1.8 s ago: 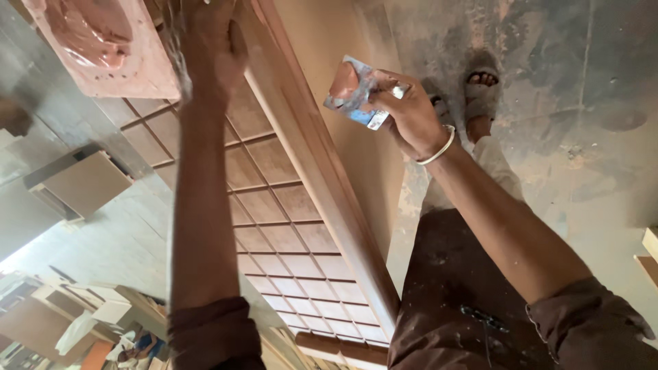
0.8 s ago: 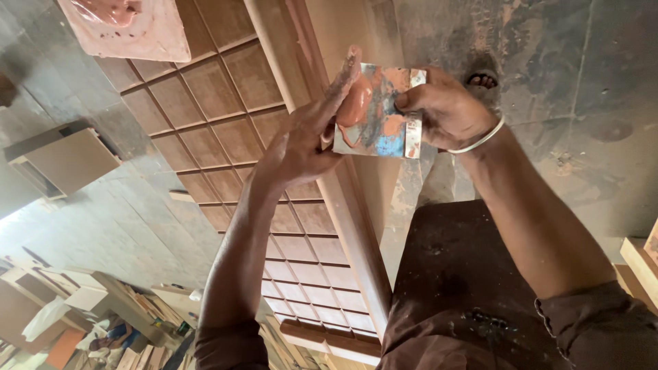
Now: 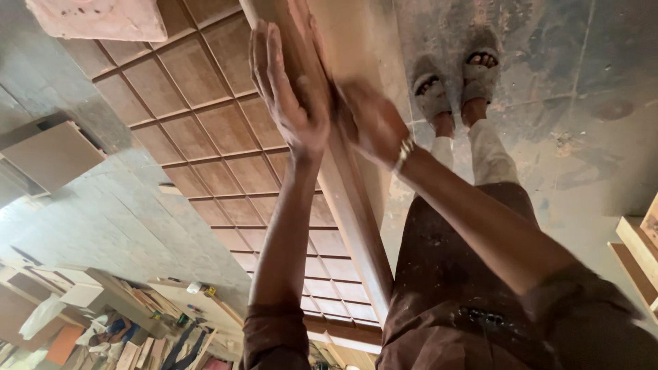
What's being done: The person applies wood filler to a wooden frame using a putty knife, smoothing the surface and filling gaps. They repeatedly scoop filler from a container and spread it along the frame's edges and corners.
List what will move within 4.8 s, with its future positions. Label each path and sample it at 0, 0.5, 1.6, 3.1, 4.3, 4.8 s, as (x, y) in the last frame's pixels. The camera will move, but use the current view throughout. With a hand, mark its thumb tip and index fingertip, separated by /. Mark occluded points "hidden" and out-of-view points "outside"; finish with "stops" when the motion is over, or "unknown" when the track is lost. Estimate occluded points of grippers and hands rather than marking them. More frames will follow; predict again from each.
metal putty scraper blade: hidden hidden hidden (336, 75) (345, 127) (348, 138)
left hand: (296, 72)/(276, 33) (294, 65)/(270, 21) (290, 64)/(266, 26) (309, 118)/(276, 75) (293, 118)/(255, 81) (293, 123)/(259, 86)
right hand: (340, 92)/(330, 83) (345, 52)/(341, 43) (354, 51)/(330, 35) (354, 87)/(340, 62) (347, 118)/(334, 100) (361, 142)/(346, 132)

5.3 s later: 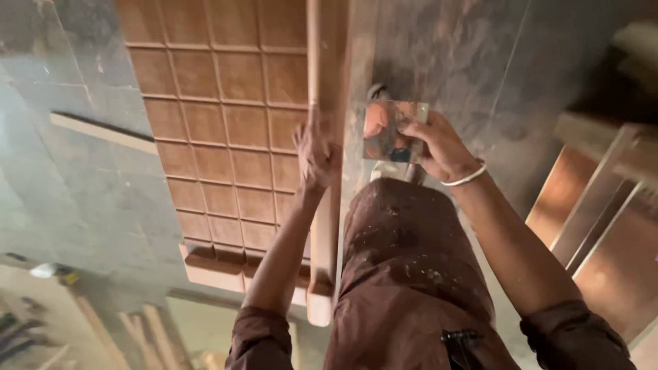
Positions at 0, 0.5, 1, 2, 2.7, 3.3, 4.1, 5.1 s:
metal putty scraper blade: (394, 131) (371, 142) outside (269, 34) outside (397, 105) (296, 210) (268, 64)
left hand: (332, 135)/(319, 102) (337, 169)/(327, 120) (336, 151)/(321, 113) (333, 101)/(303, 84) (342, 117)/(324, 98) (339, 157)/(331, 145) (282, 240)/(277, 230) (220, 53)/(206, 30)
right hand: (407, 126)/(394, 110) (382, 131)/(370, 123) outside (285, 31)/(275, 30) outside (405, 109)/(389, 98) (309, 216)/(301, 212) (277, 57)/(276, 57)

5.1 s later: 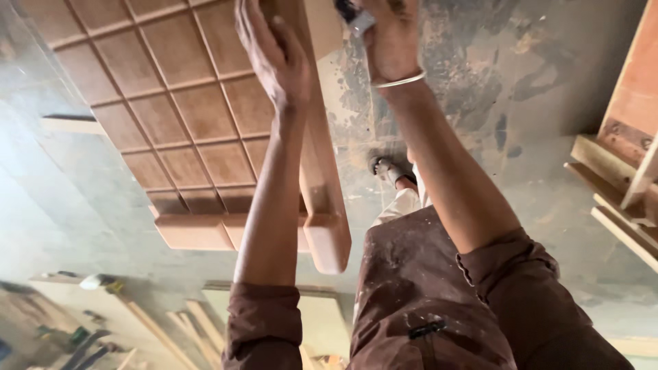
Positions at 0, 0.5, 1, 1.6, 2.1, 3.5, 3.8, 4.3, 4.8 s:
metal putty scraper blade: (353, 13) hidden hidden hidden hidden hidden (366, 120) (370, 93) (383, 165)
left hand: (276, 19)/outside (279, 22)/outside (280, 22)/outside (303, 32)/outside (303, 35)/outside (332, 96)/(308, 54) (332, 89)/(298, 50) (341, 98)/(319, 56) (330, 99)/(318, 58)
right hand: outside (321, 49)/(310, 16) (336, 6)/outside (350, 62)/(339, 35) unknown

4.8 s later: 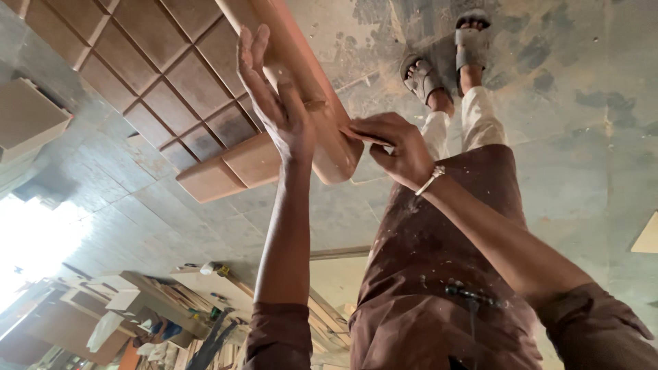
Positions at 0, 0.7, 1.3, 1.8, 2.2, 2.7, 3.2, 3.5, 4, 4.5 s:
metal putty scraper blade: (365, 137) (326, 46) (356, 104) (350, 84) (366, 136) (359, 129) (350, 116) (348, 66) (373, 161) (372, 97)
left hand: (279, 81)/(245, 42) (274, 94)/(238, 54) (275, 95)/(225, 62) (280, 96)/(237, 64) (278, 98)/(235, 63) (283, 96)/(239, 59) (281, 96)/(244, 59) (283, 96)/(244, 60) (276, 94)/(244, 63) (309, 127)/(279, 102)
right hand: (374, 136)/(348, 122) (344, 62)/(319, 39) (358, 109)/(340, 95) (363, 99)/(344, 80) (375, 138)/(351, 123) (363, 128)/(338, 124) (353, 117)/(338, 95) (367, 80)/(341, 59) (380, 149)/(359, 145) (374, 102)/(360, 83)

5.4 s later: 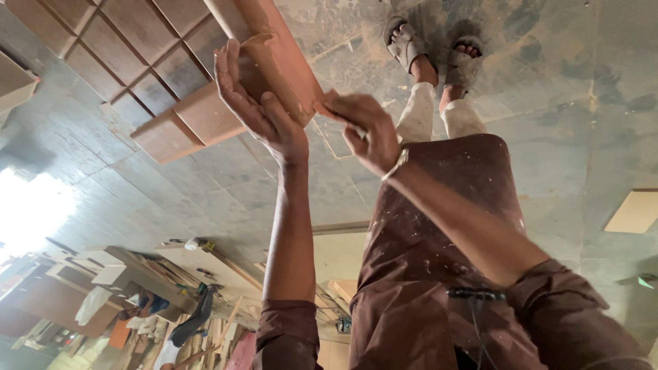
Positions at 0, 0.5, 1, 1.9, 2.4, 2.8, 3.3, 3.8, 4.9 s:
metal putty scraper blade: (337, 116) (398, 118) (396, 121) (316, 163) (336, 169) (337, 175) (345, 171) (346, 144) (341, 226)
left hand: (267, 94)/(220, 58) (324, 134)/(329, 89) (328, 145)/(346, 104) (305, 182)/(304, 168) (319, 165)/(327, 142) (317, 178)/(329, 151) (323, 166)/(335, 140) (325, 145)/(327, 120) (336, 237)/(332, 216)
right hand: (344, 111)/(324, 101) (412, 110)/(393, 98) (412, 108)/(400, 104) (353, 107)/(322, 74) (350, 152)/(301, 150) unknown

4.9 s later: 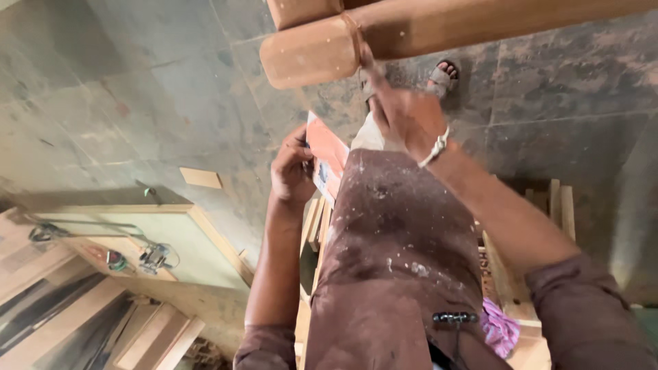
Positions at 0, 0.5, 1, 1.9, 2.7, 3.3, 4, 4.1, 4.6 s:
metal putty scraper blade: (327, 157) (347, 153) (348, 149) (376, 165) (342, 171) (350, 180) (346, 180) (348, 178) (341, 164)
left hand: (304, 153)/(324, 132) (322, 148)/(346, 125) (323, 142)/(349, 120) (360, 150)/(391, 135) (314, 165)/(336, 145) (324, 170)/(346, 150) (321, 171)/(342, 151) (324, 167)/(345, 149) (316, 156)/(338, 140)
right hand: (374, 103)/(366, 56) (396, 56)/(388, 5) (401, 60)/(413, 9) (461, 171)/(427, 145) (376, 91)/(348, 73) (363, 90)/(338, 76) (367, 103)/(333, 79) (368, 101)/(334, 83) (367, 106)/(347, 78)

